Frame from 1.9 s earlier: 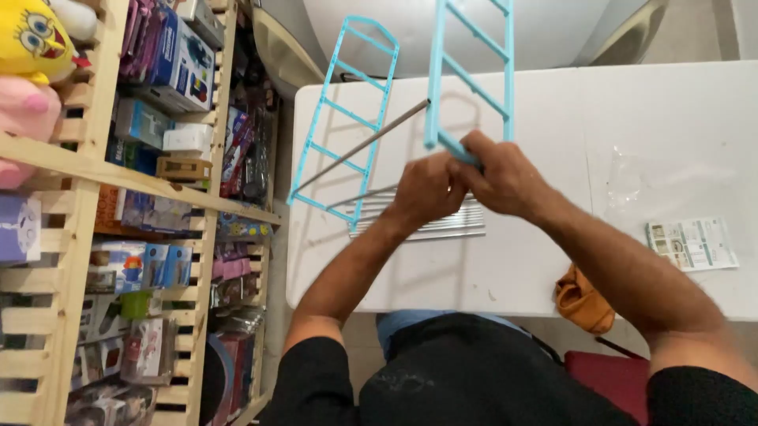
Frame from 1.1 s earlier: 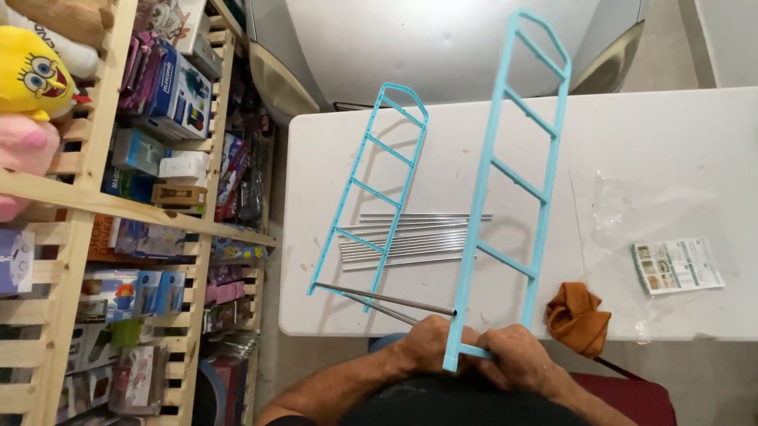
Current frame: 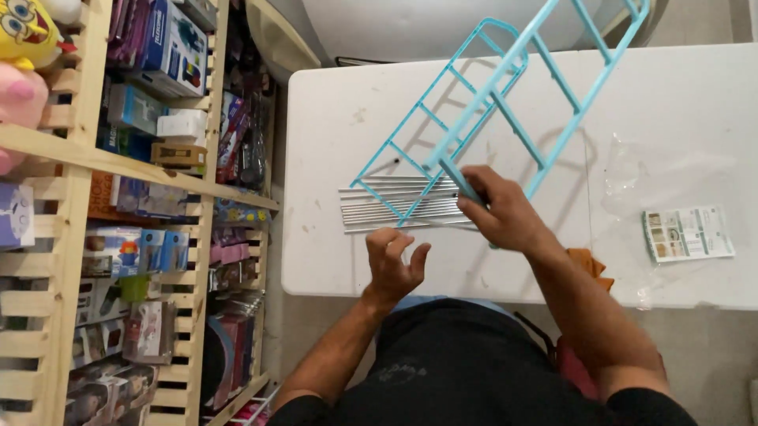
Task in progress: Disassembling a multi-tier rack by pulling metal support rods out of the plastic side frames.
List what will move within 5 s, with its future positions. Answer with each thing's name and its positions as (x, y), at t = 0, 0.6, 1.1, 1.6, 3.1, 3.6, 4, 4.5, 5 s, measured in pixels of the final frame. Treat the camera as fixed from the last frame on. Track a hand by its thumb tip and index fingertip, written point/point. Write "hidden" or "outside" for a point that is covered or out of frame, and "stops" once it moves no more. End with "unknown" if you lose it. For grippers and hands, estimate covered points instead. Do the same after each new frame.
light blue plastic ladder-shaped side frame: (551, 71) (462, 73) (467, 101) (461, 79) (546, 177) (537, 178) stops
light blue plastic ladder-shaped side frame: (438, 118) (447, 145) (437, 157) (448, 160) (460, 104) (452, 95) (446, 90) (460, 96) (463, 90)
thin silver metal rod: (377, 173) (350, 200) (338, 217) (347, 215) (320, 74) (323, 71) (331, 51) stops
thin silver metal rod: (414, 255) (388, 214) (380, 231) (383, 235) (325, 90) (335, 104) (344, 85) (344, 85) (360, 85)
thin silver metal rod: hidden hidden hidden (440, 250) (349, 119) (361, 145) (368, 132) (346, 158) (367, 52)
left hand: (429, 249)/(412, 239) (443, 208)/(460, 203) (455, 218)/(463, 228) (445, 216)/(459, 225) (364, 124)/(365, 121) (364, 161)/(358, 151) (365, 153)/(366, 152) (367, 147)/(361, 136) (377, 154)/(375, 147)
right hand: (459, 200)/(458, 175) (493, 161)/(492, 172) (462, 188)/(453, 180) (463, 175)/(458, 169) (493, 249)/(495, 247) (412, 175)/(412, 161) (350, 130)/(341, 135) (351, 137)/(356, 153) (343, 87)/(364, 102)

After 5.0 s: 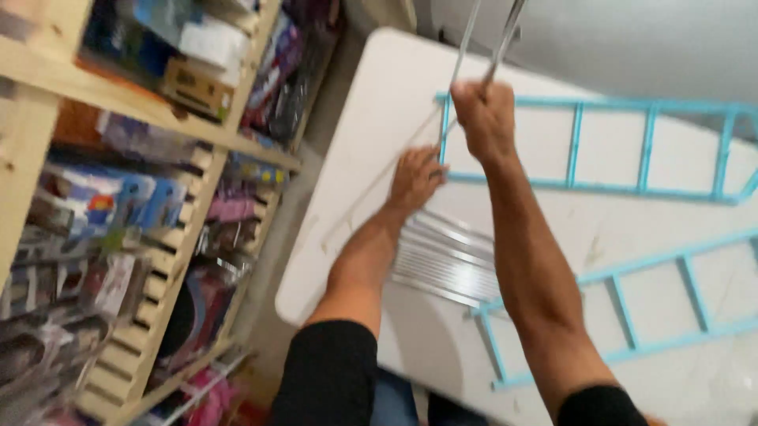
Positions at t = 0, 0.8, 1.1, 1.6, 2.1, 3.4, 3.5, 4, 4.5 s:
light blue plastic ladder-shaped side frame: (657, 302) (657, 302) (657, 302) (657, 302) (657, 302) (657, 302) (657, 302) (653, 291) (688, 212)
light blue plastic ladder-shaped side frame: (604, 144) (591, 145) (583, 149) (585, 140) (582, 129) (597, 144) stops
thin silver metal rod: (475, 96) (500, 103) (475, 105) (440, 110) (446, 134) (485, 216) (488, 218) (499, 242) hidden
thin silver metal rod: (506, 45) (506, 206) stops
left hand: (446, 179)/(448, 169) (446, 138)/(444, 134) (446, 133)/(445, 134) (451, 107)/(447, 99) (452, 113)/(450, 104) (472, 231)/(483, 204) (475, 227)/(486, 204) (488, 251)/(494, 235) (481, 215)/(484, 202)
right hand: (454, 95)/(474, 128) (459, 101)/(444, 126) unknown

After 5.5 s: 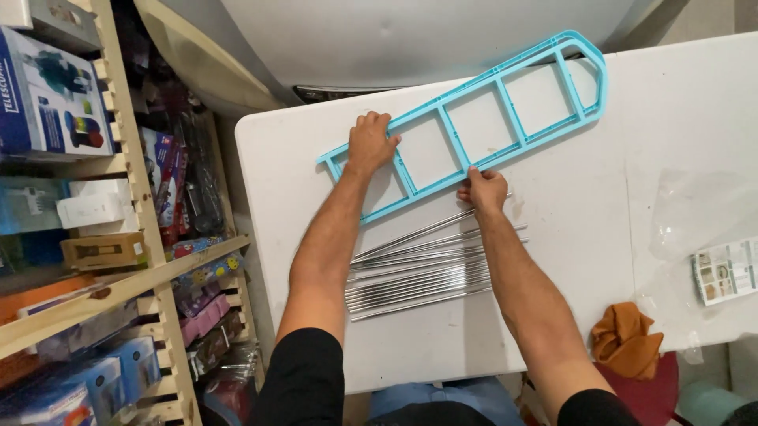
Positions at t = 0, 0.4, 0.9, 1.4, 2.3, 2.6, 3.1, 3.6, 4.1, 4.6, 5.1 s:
light blue plastic ladder-shaped side frame: (474, 128) (484, 121) (443, 100) (454, 111) (627, 166) outside outside outside outside outside (642, 234)
light blue plastic ladder-shaped side frame: (468, 125) (479, 117) (438, 123) (448, 126) (652, 179) outside outside outside outside outside (658, 244)
clear plastic bag with instruction sheet: (711, 243) (711, 243) (711, 243) (711, 243) (711, 243) (711, 243) (691, 228) (718, 180) (452, 230) (415, 210) (415, 210)
left hand: (395, 140)/(388, 120) (410, 135)/(402, 134) (387, 127)/(388, 131) (390, 138)/(388, 144) (595, 170)/(560, 213) outside/(748, 222) (699, 220)/(669, 211) outside (377, 311)/(347, 288) (456, 273)/(430, 242) (620, 289)/(616, 294)
right hand: (471, 169)/(481, 175) (482, 157)/(485, 162) (508, 116)/(498, 125) (496, 122)/(483, 137) (757, 248)/(697, 220) outside outside outside outside outside (739, 313)/(726, 303)

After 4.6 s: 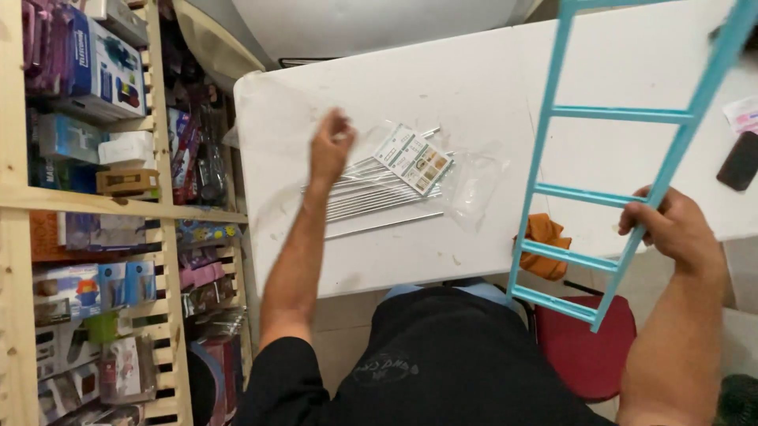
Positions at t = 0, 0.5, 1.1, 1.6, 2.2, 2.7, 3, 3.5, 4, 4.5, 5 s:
light blue plastic ladder-shaped side frame: (610, 148) (514, 122) (601, 184) (624, 213) (626, 202) (639, 221) (614, 231) (596, 228) (584, 220) (577, 225) (568, 236)
light blue plastic ladder-shaped side frame: (610, 148) (514, 120) (600, 182) (622, 212) (622, 202) (635, 219) (611, 229) (593, 227) (581, 219) (574, 223) (565, 235)
clear plastic bag with instruction sheet: (361, 148) (361, 148) (361, 148) (361, 143) (351, 129) (365, 150) (360, 147) (358, 144) (361, 142) (365, 145) (364, 147)
left hand: (356, 133)/(338, 111) (482, 151)/(486, 162) (483, 205)/(471, 185) (464, 209)/(463, 194) (442, 164)/(444, 163) (470, 201)/(456, 190) (439, 201)/(438, 190) (449, 194)/(438, 186) (442, 190)/(441, 191) (450, 189)/(448, 188) (444, 192)/(440, 190)
right hand: (630, 203)/(631, 204) (562, 154)/(563, 158) (693, 202)/(697, 227) (722, 221)/(732, 247) (730, 202)/(741, 227) (744, 221)/outside (709, 226)/(725, 248) (678, 217)/(693, 238) (663, 214)/(677, 238) (655, 217)/(668, 238) (639, 231)/(652, 250)

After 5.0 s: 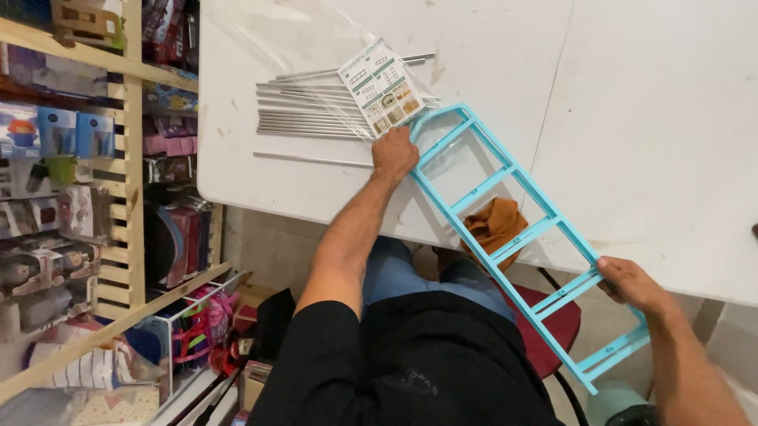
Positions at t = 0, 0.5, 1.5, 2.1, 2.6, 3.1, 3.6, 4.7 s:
light blue plastic ladder-shaped side frame: (521, 237) (508, 244) (505, 224) (511, 212) (510, 198) (508, 199) (507, 202) (510, 218)
light blue plastic ladder-shaped side frame: (519, 234) (505, 242) (502, 222) (509, 210) (508, 196) (507, 197) (504, 201) (507, 215)
clear plastic bag with instruction sheet: (343, 59) (343, 51) (352, 24) (377, 9) (373, 14) (361, 20) (333, 36) (334, 40)
left hand: (407, 144)/(405, 140) (420, 112)/(423, 114) (424, 105)/(426, 104) (404, 101)/(390, 93) (413, 122)/(404, 112) (405, 101)/(401, 106) (414, 123)/(413, 121) (429, 64)/(435, 75)
right hand: (595, 260)/(599, 284) (586, 266)/(591, 291) (585, 251)/(591, 277) (582, 242)/(584, 270) (574, 228)/(575, 254) (575, 225)/(577, 252) (576, 225)/(577, 252) (582, 240)/(587, 265)

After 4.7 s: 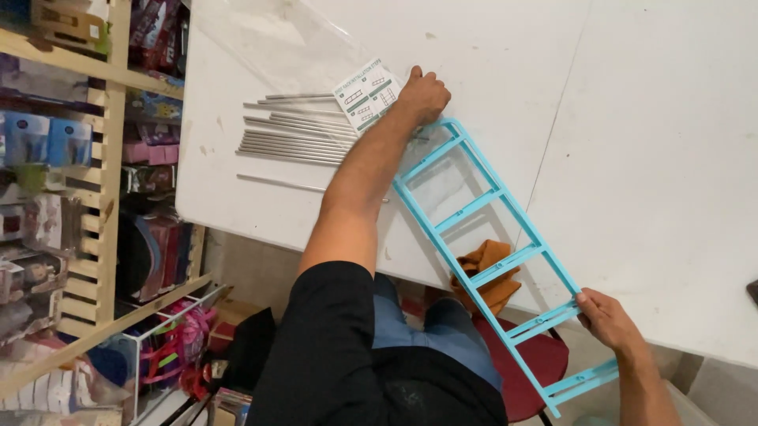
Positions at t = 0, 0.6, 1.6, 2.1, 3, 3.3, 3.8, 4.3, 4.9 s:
light blue plastic ladder-shaped side frame: (501, 257) (504, 249) (503, 250) (503, 252) (501, 249) (502, 249) (496, 256) (496, 253) (489, 246)
clear plastic bag with instruction sheet: (332, 65) (356, 54) (370, 50) (383, 55) (391, 59) (390, 59) (382, 65) (390, 61) (402, 56)
left hand: (429, 98)/(434, 108) (434, 89)/(459, 96) (447, 108)/(468, 102) (457, 128)/(474, 115) (454, 140)/(453, 126) (452, 120)/(454, 126) (455, 125)/(457, 129) (439, 113)/(450, 123) (407, 115)/(402, 101)
right hand: (576, 292)/(580, 317) (582, 296)/(584, 316) (583, 298)/(578, 315) (582, 299)/(579, 317) (576, 292)/(578, 314) (577, 292)/(579, 314) (571, 296)/(571, 318) (569, 295)/(568, 315) (559, 290)/(559, 310)

